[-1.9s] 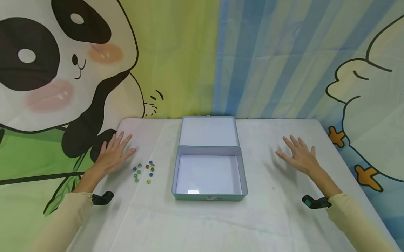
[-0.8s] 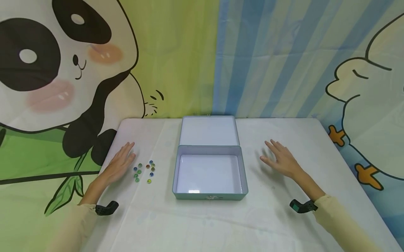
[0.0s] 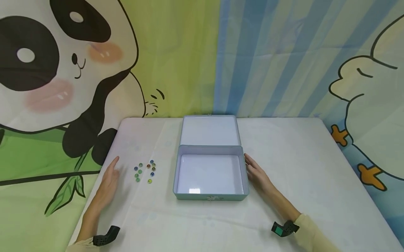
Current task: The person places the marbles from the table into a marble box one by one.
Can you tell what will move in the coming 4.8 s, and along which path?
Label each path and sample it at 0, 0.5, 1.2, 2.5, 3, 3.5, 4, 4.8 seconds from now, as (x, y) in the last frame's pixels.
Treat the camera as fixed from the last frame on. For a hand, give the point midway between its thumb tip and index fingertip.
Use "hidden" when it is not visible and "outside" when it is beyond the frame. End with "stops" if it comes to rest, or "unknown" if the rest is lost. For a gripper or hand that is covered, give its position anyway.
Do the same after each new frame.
green glass marble: (138, 180) (138, 180) (138, 179) (147, 179) (162, 172) (182, 158) (207, 151) (226, 155)
left hand: (115, 163) (129, 176) (136, 182) (144, 182) (160, 175) (179, 164) (204, 158) (235, 165)

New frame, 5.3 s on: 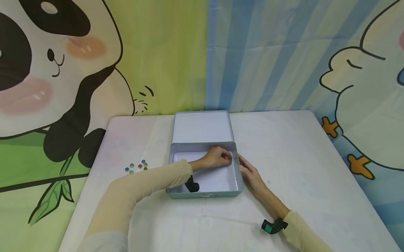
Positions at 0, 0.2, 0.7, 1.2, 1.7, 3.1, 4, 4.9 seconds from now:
green glass marble: (230, 157) (230, 158) (222, 163) (222, 163) (222, 163) (222, 163) (222, 163) hidden
left hand: (230, 161) (230, 161) (228, 160) (210, 156) (187, 161) (126, 163) (125, 170) (126, 167)

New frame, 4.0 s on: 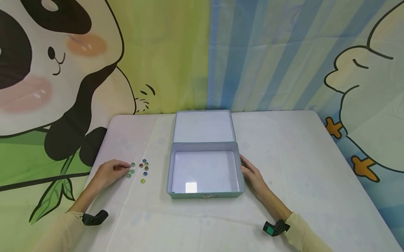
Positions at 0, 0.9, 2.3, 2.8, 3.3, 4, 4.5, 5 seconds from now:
blue glass marble: hidden (129, 165) (177, 164) (205, 162) (233, 164) (234, 166) (225, 166) (225, 166)
left hand: (126, 169) (127, 166) (178, 167) (204, 164) (231, 166) (234, 168) (231, 164) (195, 163)

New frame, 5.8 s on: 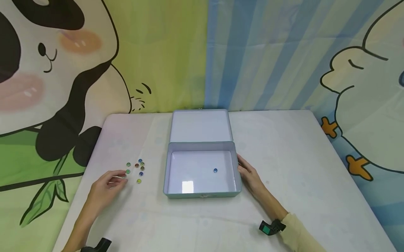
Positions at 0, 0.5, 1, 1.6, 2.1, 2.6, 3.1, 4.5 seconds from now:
green glass marble: (124, 175) (124, 175) (124, 175) (124, 177) (156, 176) (176, 170) (212, 158) hidden
left hand: (123, 178) (118, 183) (121, 179) (121, 180) (152, 179) (174, 173) (211, 160) (230, 163)

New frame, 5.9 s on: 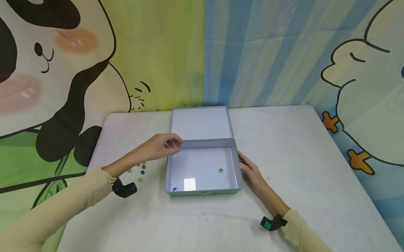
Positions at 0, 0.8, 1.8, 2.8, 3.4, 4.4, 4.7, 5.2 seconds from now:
green glass marble: (129, 170) (129, 170) (129, 170) (129, 170) (129, 170) (141, 165) (152, 164) (170, 154)
left hand: (179, 148) (127, 169) (127, 172) (127, 172) (127, 172) (138, 168) (150, 166) (167, 157)

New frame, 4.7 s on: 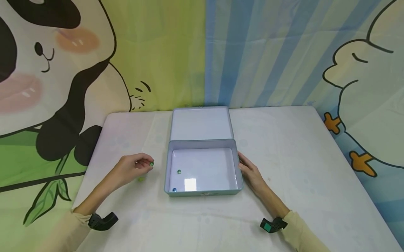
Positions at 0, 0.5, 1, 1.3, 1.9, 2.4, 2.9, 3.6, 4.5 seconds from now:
green glass marble: (151, 165) (169, 154) (189, 150) (202, 151) (227, 160) (229, 161) stops
left hand: (150, 166) (166, 157) (186, 153) (201, 154) (225, 161) (227, 162) (230, 163) (199, 146) (132, 150)

